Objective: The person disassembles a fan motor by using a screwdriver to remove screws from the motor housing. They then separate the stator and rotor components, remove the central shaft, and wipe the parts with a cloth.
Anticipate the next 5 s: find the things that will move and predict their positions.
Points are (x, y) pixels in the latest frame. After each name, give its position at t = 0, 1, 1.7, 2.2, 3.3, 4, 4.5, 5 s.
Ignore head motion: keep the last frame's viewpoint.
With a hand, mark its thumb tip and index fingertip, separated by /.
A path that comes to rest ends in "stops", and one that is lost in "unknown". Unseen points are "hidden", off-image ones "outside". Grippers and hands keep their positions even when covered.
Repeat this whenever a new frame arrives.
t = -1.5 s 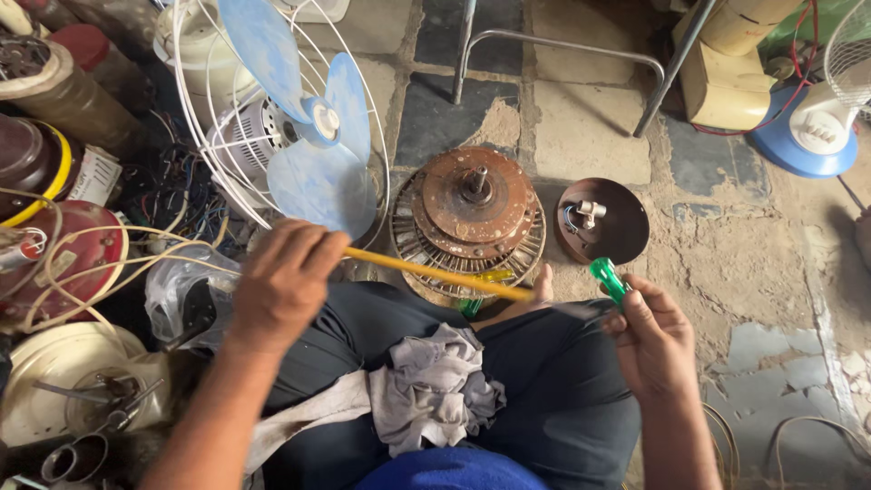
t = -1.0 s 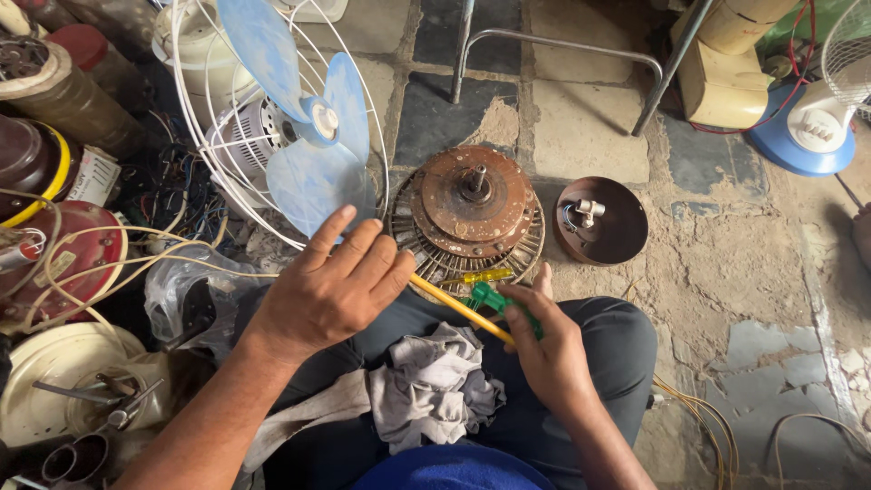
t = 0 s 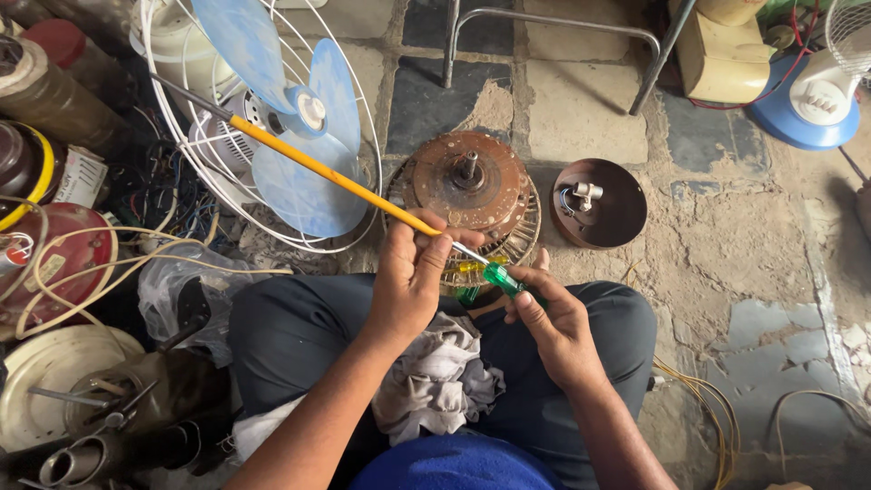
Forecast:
green screwdriver handle: (508, 283) (501, 281) (455, 298) (463, 289) (498, 311) (789, 20) (613, 38) (607, 42)
long yellow screwdriver shaft: (327, 173) (308, 172) (277, 180) (262, 174) (395, 186) (631, 179) (566, 129) (562, 130)
left hand: (443, 237)/(443, 227) (438, 237)/(438, 227) (377, 256)/(381, 248) (361, 250)/(364, 238) (385, 164)/(410, 212) (546, 188)/(552, 173) (540, 192)/(536, 181) (541, 190)/(534, 177)
right hand: (518, 297)/(508, 272) (516, 291)/(504, 269) (479, 299)/(458, 286) (485, 290)/(462, 279) (484, 312)/(500, 292) (744, 31)/(722, 35) outside outside/(607, 28)

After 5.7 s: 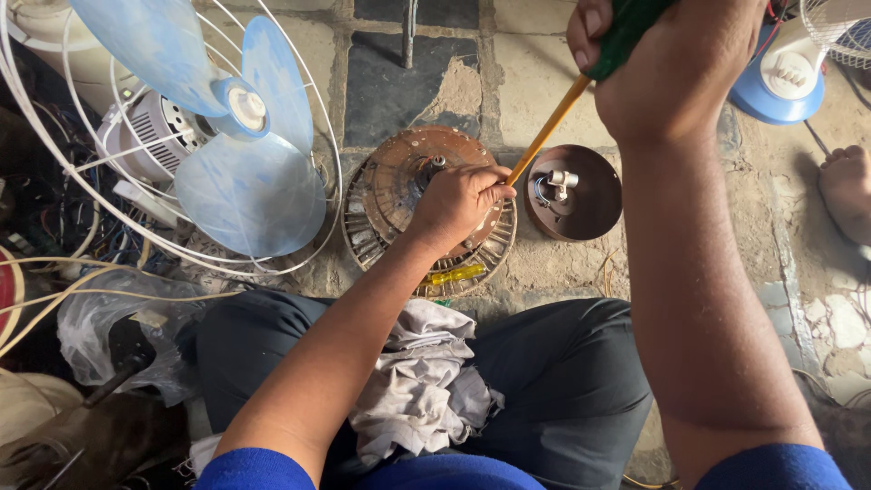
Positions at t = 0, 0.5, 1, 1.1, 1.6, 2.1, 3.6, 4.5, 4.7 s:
green screwdriver handle: (626, 30) (629, 26) (620, 23) (612, 27) (618, 24) (638, 20) (823, 40) (754, 175) (749, 174)
long yellow screwdriver shaft: (544, 133) (547, 130) (542, 138) (541, 136) (538, 139) (552, 127) (609, 151) (606, 227) (605, 226)
rusty brown fan motor: (429, 186) (428, 185) (429, 186) (431, 184) (432, 184) (429, 186) (425, 183) (410, 199) (412, 201)
left hand: (517, 191)/(509, 177) (515, 190)/(509, 177) (515, 193)/(508, 183) (516, 194)/(509, 183) (515, 200)/(506, 187) (510, 194)/(517, 170) (494, 204)/(494, 186) (396, 263)/(388, 261) (406, 262)/(385, 263)
right hand: outside/(652, 8) outside/(653, 10) outside/(636, 21) outside/(627, 24) outside outside (609, 161)/(616, 135) (622, 215)/(636, 201) (623, 215)/(636, 200)

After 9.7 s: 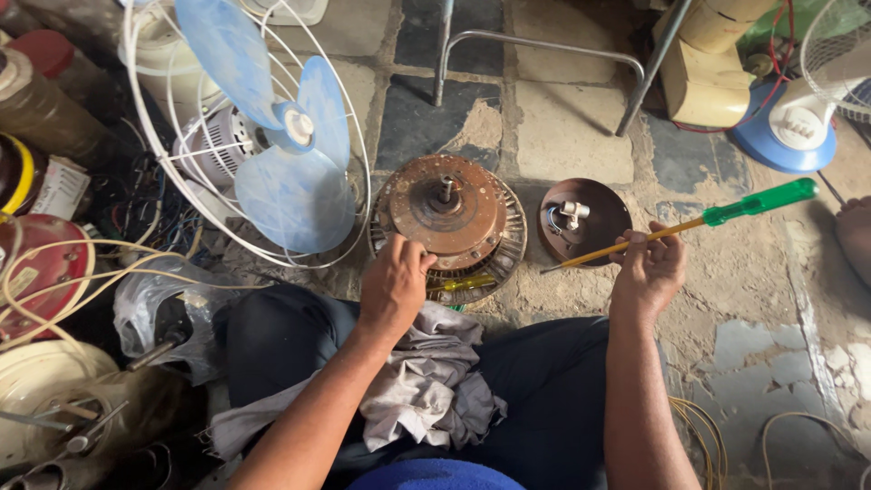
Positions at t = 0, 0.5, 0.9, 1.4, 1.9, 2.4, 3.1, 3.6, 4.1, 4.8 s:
green screwdriver handle: (762, 200) outside (807, 288) (749, 279) (845, 112) (626, 77) (557, 65) (552, 69) (560, 69) (604, 67)
long yellow screwdriver shaft: (622, 246) (713, 265) (718, 265) (681, 256) (651, 185) (546, 163) (529, 153) (527, 156) (527, 160) (533, 170)
left hand: (437, 254)/(416, 256) (551, 274)/(547, 274) (573, 241)/(578, 244) (481, 281)/(494, 266) (385, 214)/(377, 207) (452, 210)/(461, 193) (506, 215)/(499, 207) (506, 219)/(499, 210) (505, 219)/(500, 209) (507, 223)/(511, 210)
right hand: (639, 234)/(654, 225) (728, 262)/(750, 263) (726, 262)/(739, 258) (707, 249)/(717, 235) (795, 111)/(790, 88) (692, 13)/(688, 3) outside/(571, 27) outside outside/(576, 32) outside/(603, 46)

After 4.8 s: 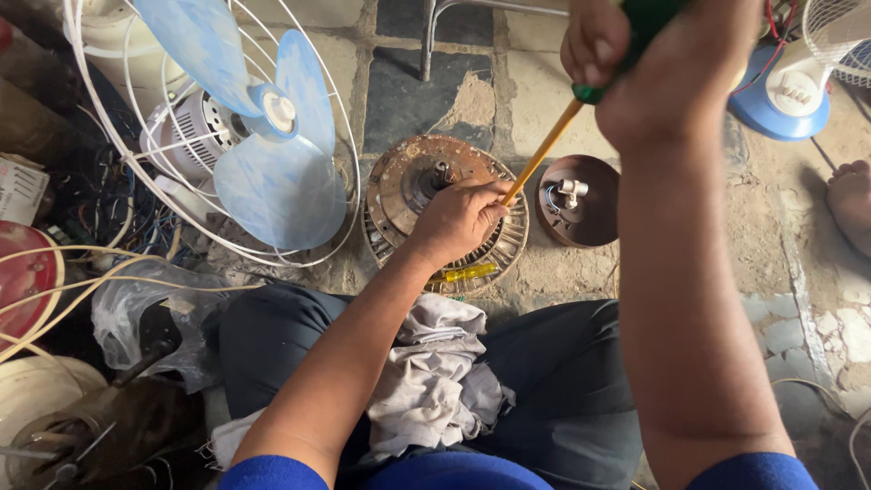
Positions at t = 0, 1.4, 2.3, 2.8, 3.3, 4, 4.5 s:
green screwdriver handle: (629, 41) (569, 9) (614, 22) (667, 132) (660, 140) (655, 136) (654, 136)
long yellow screwdriver shaft: (540, 152) (525, 128) (545, 140) (644, 194) (631, 202) (626, 199) (625, 198)
left hand: (508, 206)/(511, 192) (477, 201)/(496, 174) (484, 207)/(498, 177) (485, 219)/(494, 193) (446, 245)/(457, 243) (450, 252)/(457, 245) (457, 258)/(457, 246)
right hand: outside/(627, 16) (520, 127)/(517, 107) (544, 140)/(537, 121) (635, 209)/(637, 197) (622, 210)/(625, 199) (614, 211)/(618, 201) (612, 210)/(616, 201)

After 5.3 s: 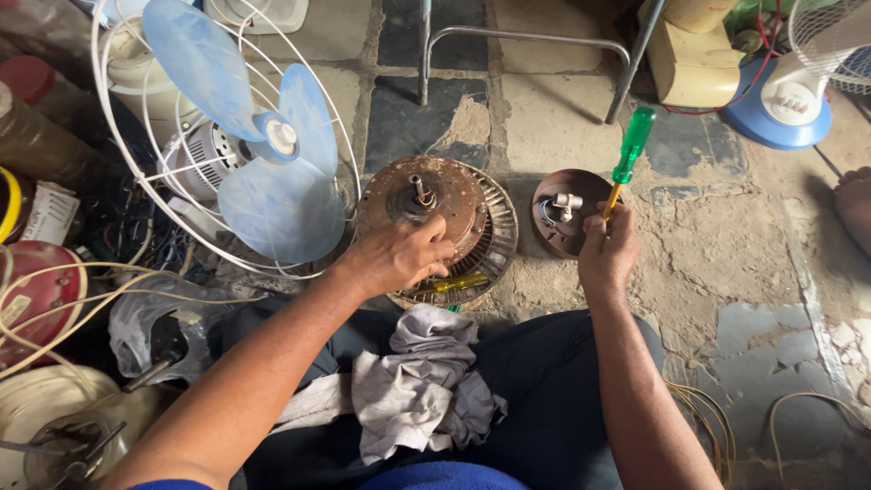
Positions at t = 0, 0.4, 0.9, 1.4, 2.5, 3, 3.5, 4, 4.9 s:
green screwdriver handle: (634, 143) (635, 143) (635, 143) (770, 169) (749, 248) (779, 225) (729, 89) (500, 78) (529, 77)
long yellow screwdriver shaft: (610, 206) (610, 206) (611, 206) (660, 239) (684, 245) (660, 263) (579, 192) (472, 180) (459, 197)
rusty brown fan motor: (419, 210) (419, 210) (419, 210) (419, 210) (419, 210) (416, 218) (408, 223) (397, 216) (402, 214)
left hand: (438, 269)/(438, 255) (441, 269)/(433, 254) (424, 258)/(441, 259) (445, 259)/(451, 249) (566, 237)/(572, 219) (464, 223)/(477, 186) (419, 301)/(432, 278) (459, 243)/(461, 230) (467, 274)/(454, 243)
right hand: (597, 217)/(601, 208) (599, 218)/(603, 209) (598, 218)/(602, 209) (666, 222)/(678, 216) (690, 240)/(702, 233) (742, 211)/(777, 199) (795, 84)/(714, 71) (548, 0)/(526, 28) (588, 9)/(530, 63)

